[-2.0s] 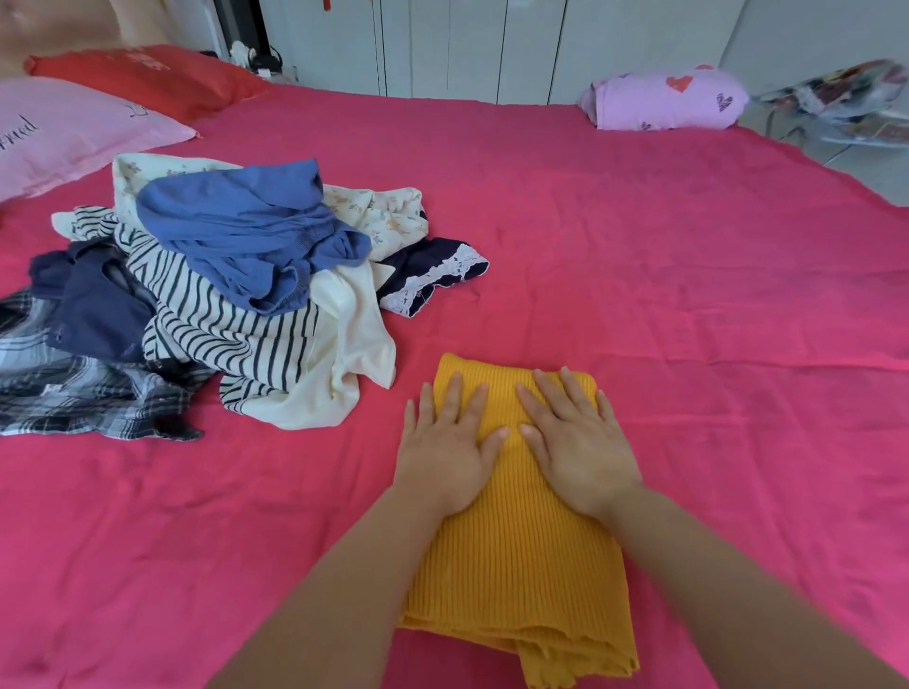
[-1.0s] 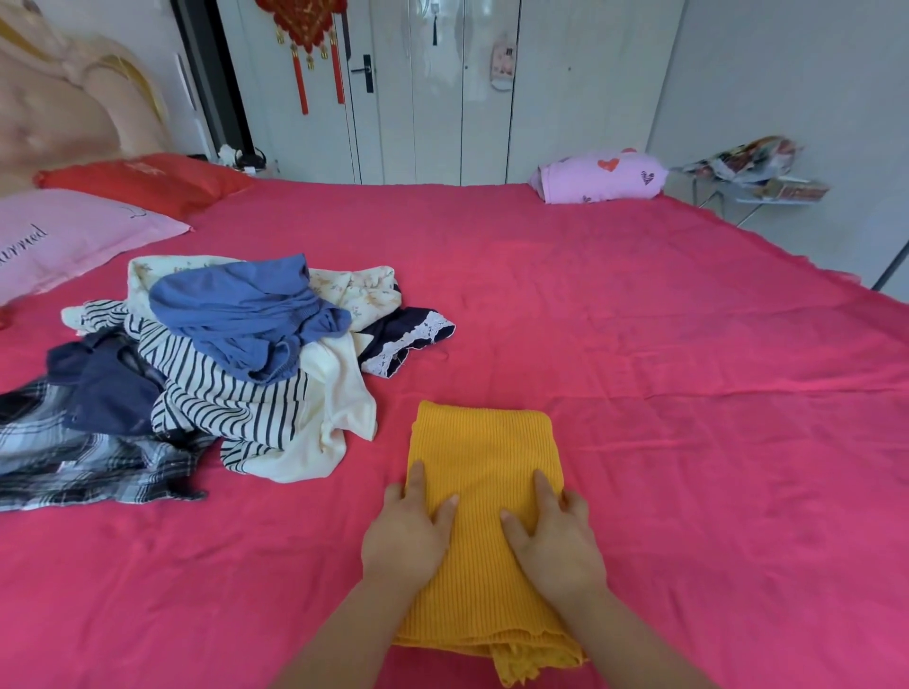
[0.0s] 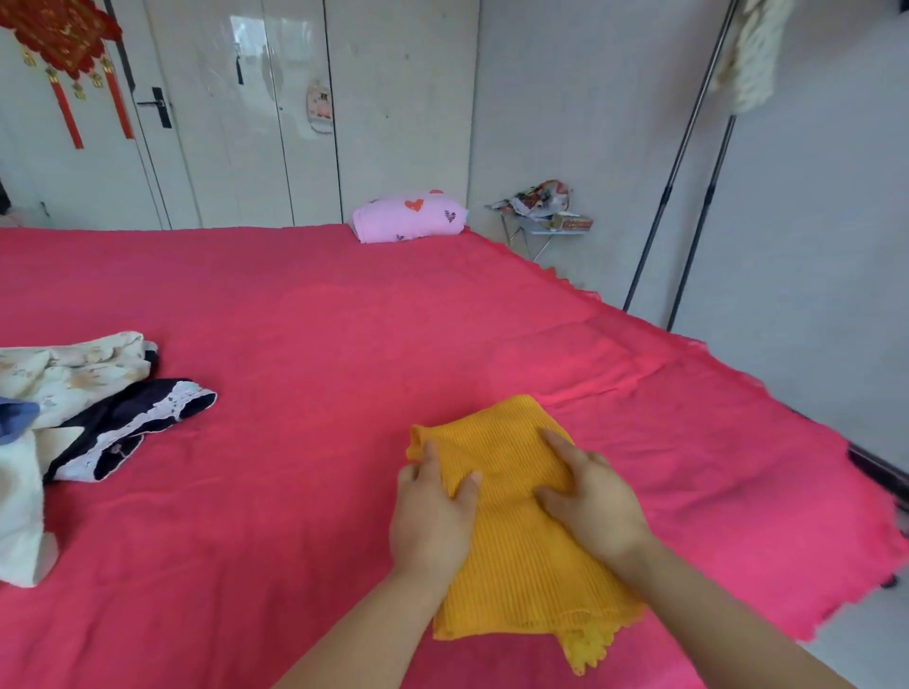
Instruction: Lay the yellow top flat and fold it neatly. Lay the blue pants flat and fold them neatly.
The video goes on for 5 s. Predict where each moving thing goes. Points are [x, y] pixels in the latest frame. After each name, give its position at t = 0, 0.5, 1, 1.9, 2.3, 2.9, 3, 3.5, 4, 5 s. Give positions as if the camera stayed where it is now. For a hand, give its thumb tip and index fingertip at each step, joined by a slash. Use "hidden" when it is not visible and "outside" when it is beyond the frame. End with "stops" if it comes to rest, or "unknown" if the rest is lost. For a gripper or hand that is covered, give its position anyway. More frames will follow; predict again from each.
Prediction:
yellow ribbed top: [517, 523] [622, 466] [593, 460] stops
blue pants: [14, 418] [14, 418] [14, 418] [14, 418] [14, 418] outside outside [61, 453] [240, 426] [321, 483]
left hand: [471, 457]/[421, 422] [576, 462]/[533, 424] [586, 480]/[578, 448] [166, 564]/[172, 522] outside outside outside outside outside [55, 254]/[73, 262]
right hand: [532, 488]/[542, 418] [637, 440]/[637, 405] [592, 464]/[591, 436] [276, 563]/[286, 536] [3, 583]/[4, 553] [28, 502]/[18, 478] [23, 482]/[13, 453] outside/[5, 490] [285, 321]/[281, 321] [392, 274]/[432, 293]

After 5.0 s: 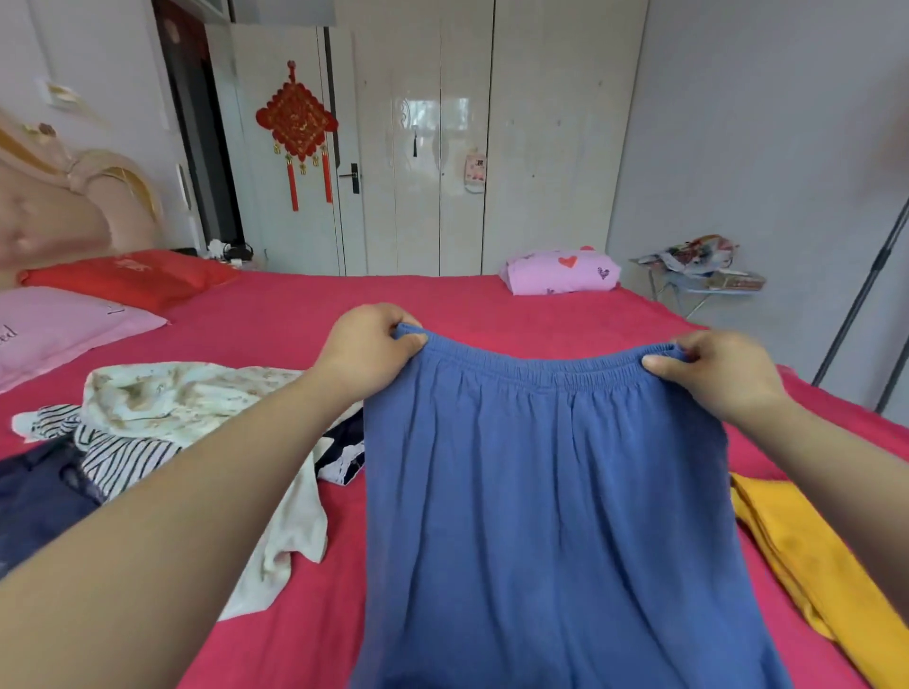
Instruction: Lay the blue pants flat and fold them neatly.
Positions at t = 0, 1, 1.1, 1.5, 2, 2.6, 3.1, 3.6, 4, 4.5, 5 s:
blue pants: [554, 533] [531, 625] [532, 628] [551, 632] [574, 645] [580, 580] [585, 549] [527, 384] [536, 571] [529, 594] [552, 619]
left hand: [418, 327]/[422, 332] [405, 605]/[373, 568] [405, 644]/[368, 605] outside/[412, 673] [475, 683]/[495, 637] [442, 529]/[474, 473] [440, 470]/[444, 471] [380, 343]/[391, 334] outside/[395, 656] [447, 608]/[443, 589] [447, 491]/[441, 471]
right hand: [644, 355]/[691, 377] [539, 623]/[529, 578] [540, 665]/[532, 607] outside/[552, 658] [570, 655]/[540, 660] [570, 642]/[611, 575] [669, 581]/[628, 544] [654, 424]/[633, 384] [677, 619]/[660, 604] [678, 623]/[646, 601] [650, 514]/[626, 493]

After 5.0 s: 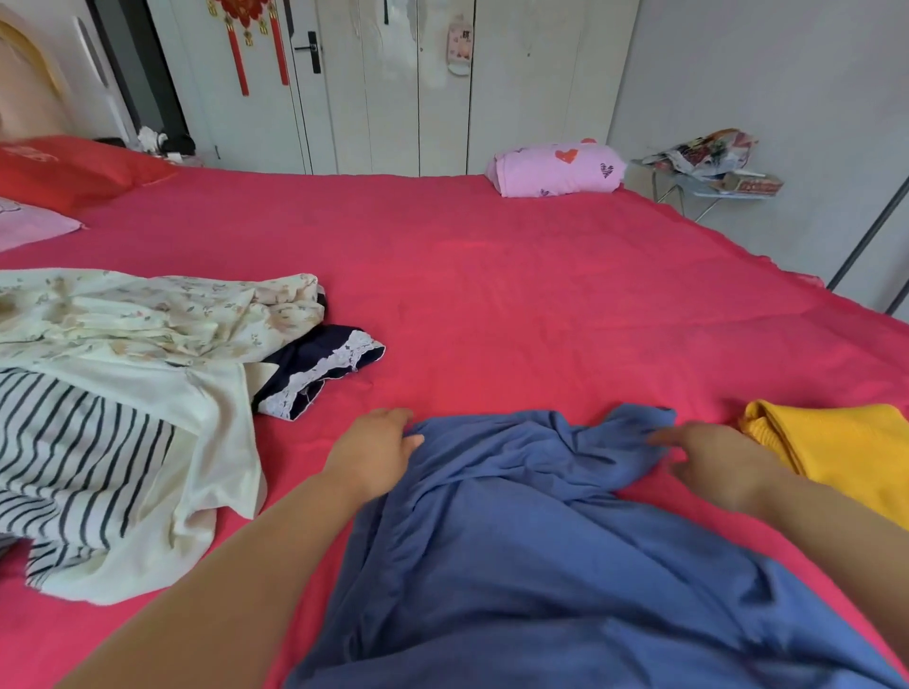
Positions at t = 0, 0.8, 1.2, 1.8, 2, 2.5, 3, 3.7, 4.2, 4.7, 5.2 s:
blue pants: [540, 568] [505, 480] [508, 522] [530, 570] [516, 618] [517, 601] [530, 608] [510, 590] [502, 595] [498, 594] [498, 583]
left hand: [415, 429]/[409, 404] [348, 346]/[341, 336] [376, 492]/[353, 461] [191, 592]/[191, 558] [228, 675]/[221, 597] [486, 604]/[464, 534] [487, 633]/[462, 543] [486, 633]/[461, 541] [483, 612]/[462, 543] [486, 611]/[462, 545] [485, 631]/[461, 540]
right hand: [666, 454]/[635, 428] [619, 350]/[624, 331] [594, 514]/[579, 485] [550, 654]/[537, 641] outside [781, 607]/[771, 572] [860, 522]/[868, 536] [743, 572]/[794, 611] [727, 621]/[705, 591] [626, 654]/[596, 555] [815, 504]/[794, 480]

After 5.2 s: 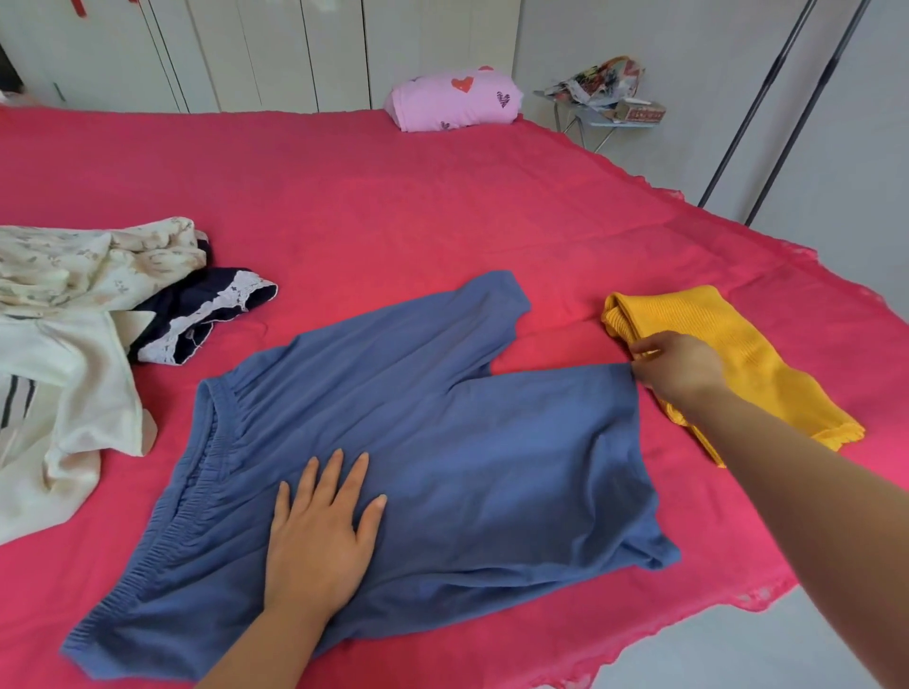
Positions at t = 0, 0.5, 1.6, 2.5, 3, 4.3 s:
blue pants: [391, 469] [396, 472] [398, 487] [405, 470] [403, 472] [398, 414]
left hand: [372, 500]/[355, 441] [376, 493]/[356, 445] [375, 492]/[356, 445] [418, 491]/[399, 439] [414, 503]/[400, 443] [348, 338]/[339, 302]
right hand: [642, 364]/[630, 349] [632, 501]/[645, 503] [712, 639]/[671, 561] [635, 465]/[632, 454] [666, 450]/[679, 438] [486, 288]/[487, 293]

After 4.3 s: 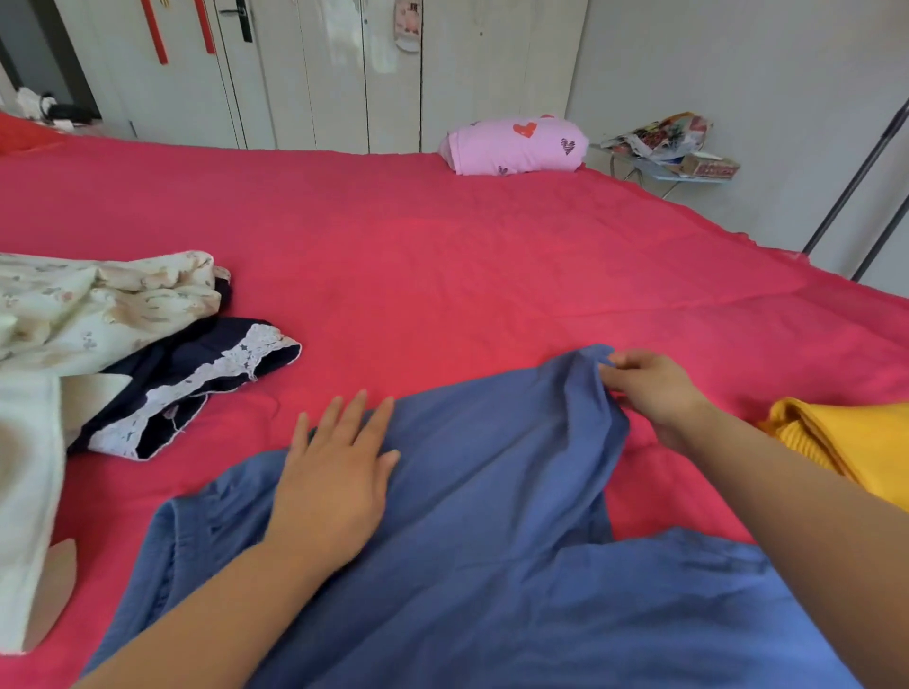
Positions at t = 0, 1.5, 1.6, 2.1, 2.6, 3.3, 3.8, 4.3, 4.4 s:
blue pants: [454, 568] [432, 528] [428, 524] [443, 528] [446, 544] [417, 542] [440, 573] outside outside
left hand: [390, 440]/[382, 383] [274, 394]/[253, 416] [267, 379]/[246, 402] [329, 395]/[327, 369] [341, 450]/[328, 391] [224, 417]/[210, 437] [178, 378]/[171, 387] outside outside
right hand: [588, 373]/[591, 383] [589, 350]/[583, 339] [601, 348]/[590, 324] [548, 347]/[538, 335] [534, 384]/[534, 349] [542, 364]/[532, 350] [602, 342]/[608, 336] outside outside

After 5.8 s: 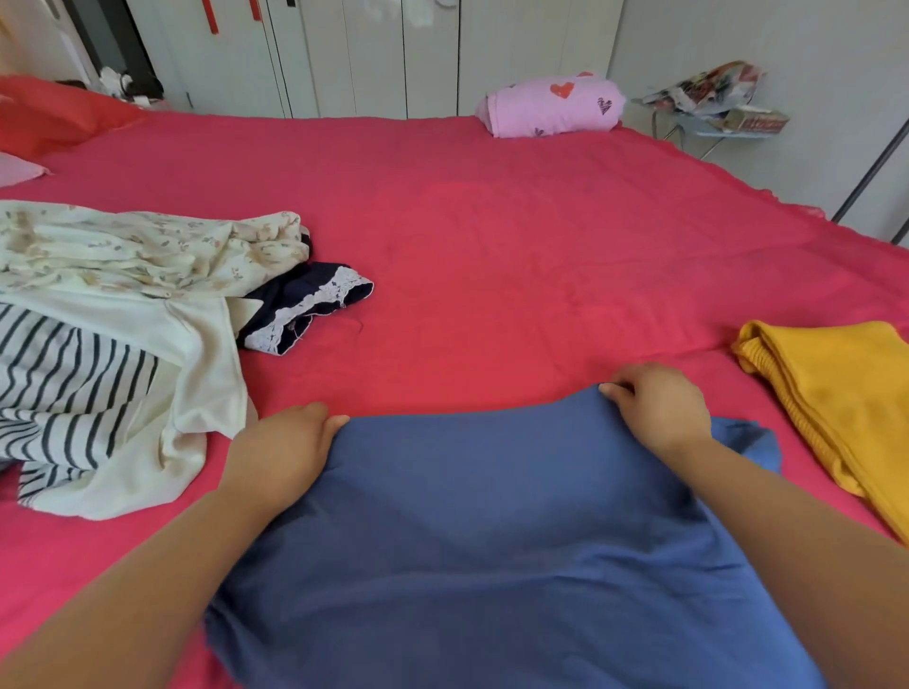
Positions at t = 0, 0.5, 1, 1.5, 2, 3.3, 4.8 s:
blue pants: [504, 554] [533, 548] [527, 551] [521, 550] [544, 572] [518, 553] [518, 553]
left hand: [336, 405]/[316, 433] [400, 412]/[383, 385] [476, 477]/[465, 420] [644, 554]/[629, 486] [674, 599]/[658, 514] outside [423, 530]/[400, 458]
right hand: [605, 378]/[615, 386] [669, 404]/[678, 402] [750, 427]/[761, 417] [858, 623]/[845, 601] outside [689, 468]/[687, 427] [706, 548]/[708, 492]

